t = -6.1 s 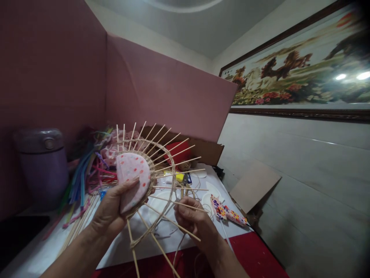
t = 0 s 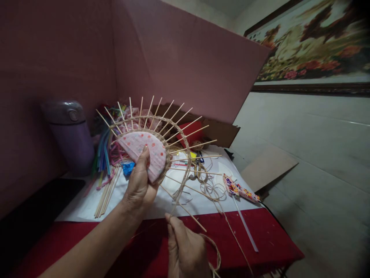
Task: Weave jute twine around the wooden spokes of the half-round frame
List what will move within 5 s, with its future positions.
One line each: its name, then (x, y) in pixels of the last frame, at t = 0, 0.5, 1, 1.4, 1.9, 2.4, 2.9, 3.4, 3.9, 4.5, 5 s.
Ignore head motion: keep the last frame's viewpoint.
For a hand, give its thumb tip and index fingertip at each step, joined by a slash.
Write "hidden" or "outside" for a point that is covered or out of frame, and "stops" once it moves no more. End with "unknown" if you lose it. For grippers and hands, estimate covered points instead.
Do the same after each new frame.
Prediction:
half-round spoked frame with pink dotted base: (152, 151) (153, 152) (158, 154) (153, 153) (164, 159) (171, 163) (168, 153) (161, 149) (158, 146) stops
jute twine: (212, 247) (206, 244) (212, 233) (192, 234) (197, 229) (191, 234) (196, 224) (203, 222) (205, 222) (205, 222) (221, 204)
left hand: (150, 150)/(153, 145) (148, 150)/(154, 147) (152, 152)/(155, 146) (155, 153)/(155, 149) (162, 157)/(163, 153) (172, 165)/(174, 159) (181, 174)/(187, 166) (171, 172)/(179, 163) (175, 168)/(184, 162) (175, 169)/(183, 162) (173, 168)/(182, 165)
right hand: (172, 228)/(165, 214) (162, 224)/(155, 209) (181, 205)/(172, 214) (198, 216)/(196, 219) (202, 203)/(200, 214) (190, 189)/(188, 197) (193, 184)/(188, 189) (190, 176)/(185, 182) (189, 181)/(187, 188) (191, 177)/(188, 186) (223, 168)/(220, 172)

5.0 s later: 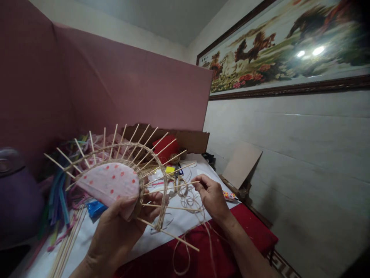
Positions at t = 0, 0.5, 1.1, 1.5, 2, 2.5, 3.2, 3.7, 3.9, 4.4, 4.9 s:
half-round spoked frame with pink dotted base: (120, 178) (121, 176) (128, 178) (128, 178) (124, 178) (137, 182) (140, 184) (143, 185) (147, 187) (151, 191) (145, 188)
jute twine: (197, 219) (202, 222) (194, 219) (190, 217) (193, 211) (198, 212) (196, 210) (199, 203) (197, 199) (193, 205) (185, 212)
left hand: (139, 197)/(147, 192) (142, 201)/(150, 198) (148, 209)/(159, 203) (153, 211)/(167, 202) (147, 211)/(158, 199) (148, 218)/(155, 212) (145, 219)/(138, 223) (146, 219)/(153, 216) (148, 225)/(163, 225) (140, 237)/(146, 229) (142, 229)/(143, 228)
right hand: (193, 181)/(192, 185) (199, 190)/(204, 199) (177, 178)/(173, 185) (176, 170)/(180, 179) (193, 165)/(199, 172) (192, 165)/(195, 170) (184, 164)/(187, 170) (204, 158)/(206, 162) (202, 157)/(206, 160) (182, 169)/(183, 175) (170, 178)/(172, 184)

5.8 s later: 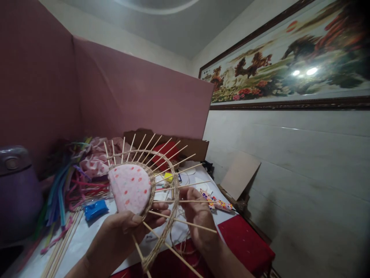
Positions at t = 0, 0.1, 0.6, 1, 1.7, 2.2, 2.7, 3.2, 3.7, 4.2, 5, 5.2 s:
jute twine: (183, 227) (185, 228) (185, 226) (185, 225) (187, 230) (188, 231) (178, 230) (178, 233) stops
left hand: (143, 220)/(157, 208) (143, 220)/(159, 207) (144, 224)/(161, 210) (142, 225)/(161, 212) (144, 232)/(162, 214) (144, 230)/(161, 217) (143, 218)/(154, 205) (141, 215)/(153, 202) (140, 213)/(132, 218) (139, 214)/(151, 201) (139, 211)/(149, 197) (138, 214)/(147, 199)
right hand: (187, 191)/(182, 194) (198, 184)/(189, 185) (201, 177)/(184, 182) (207, 177)/(184, 181) (209, 176)/(187, 187) (197, 181)/(184, 184) (182, 206)/(180, 198) (179, 207)/(177, 199) (171, 216)/(170, 215) (171, 215)/(169, 218) (164, 212)/(167, 217) (170, 213)/(167, 215)

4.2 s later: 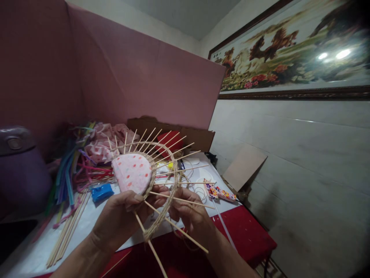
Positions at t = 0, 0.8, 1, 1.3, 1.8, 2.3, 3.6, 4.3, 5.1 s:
jute twine: (183, 222) (181, 223) (182, 222) (184, 218) (184, 217) (185, 218) (189, 203) (189, 200) (190, 200)
left hand: (143, 199)/(154, 188) (142, 197)/(152, 183) (141, 200)/(151, 186) (145, 200)/(158, 187) (147, 205)/(153, 198) (148, 208)/(152, 205) (147, 208)/(163, 191) (151, 207)/(140, 215) (151, 206)/(140, 213)
right hand: (175, 203)/(172, 205) (168, 199)/(171, 204) (174, 200)/(171, 202) (173, 201)/(169, 199) (169, 203)/(166, 199) (173, 204)/(174, 207) (179, 211)/(174, 220) (165, 220)/(162, 210) (171, 211)/(165, 218)

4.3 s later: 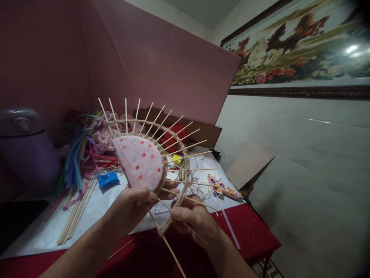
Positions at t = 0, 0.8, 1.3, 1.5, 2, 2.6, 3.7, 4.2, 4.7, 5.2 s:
half-round spoked frame with pink dotted base: (151, 161) (152, 161) (154, 162) (150, 161) (144, 161) (134, 159) (137, 160) (133, 158) (147, 165) (147, 169)
jute twine: (197, 193) (197, 194) (199, 193) (197, 192) (192, 194) (191, 196) (197, 201) stops
left hand: (158, 197)/(148, 205) (158, 197)/(148, 202) (160, 199)/(154, 202) (155, 194)/(148, 197) (151, 188)/(160, 180) (153, 185)/(155, 182) (158, 189)/(164, 178) (157, 187)/(162, 175) (172, 191)/(174, 184) (160, 181)/(159, 173)
right hand: (172, 212)/(168, 201) (178, 203)/(171, 209) (174, 209)/(172, 212) (176, 209)/(168, 205) (182, 201)/(171, 216) (166, 216)/(167, 223) (171, 213)/(161, 231) unknown

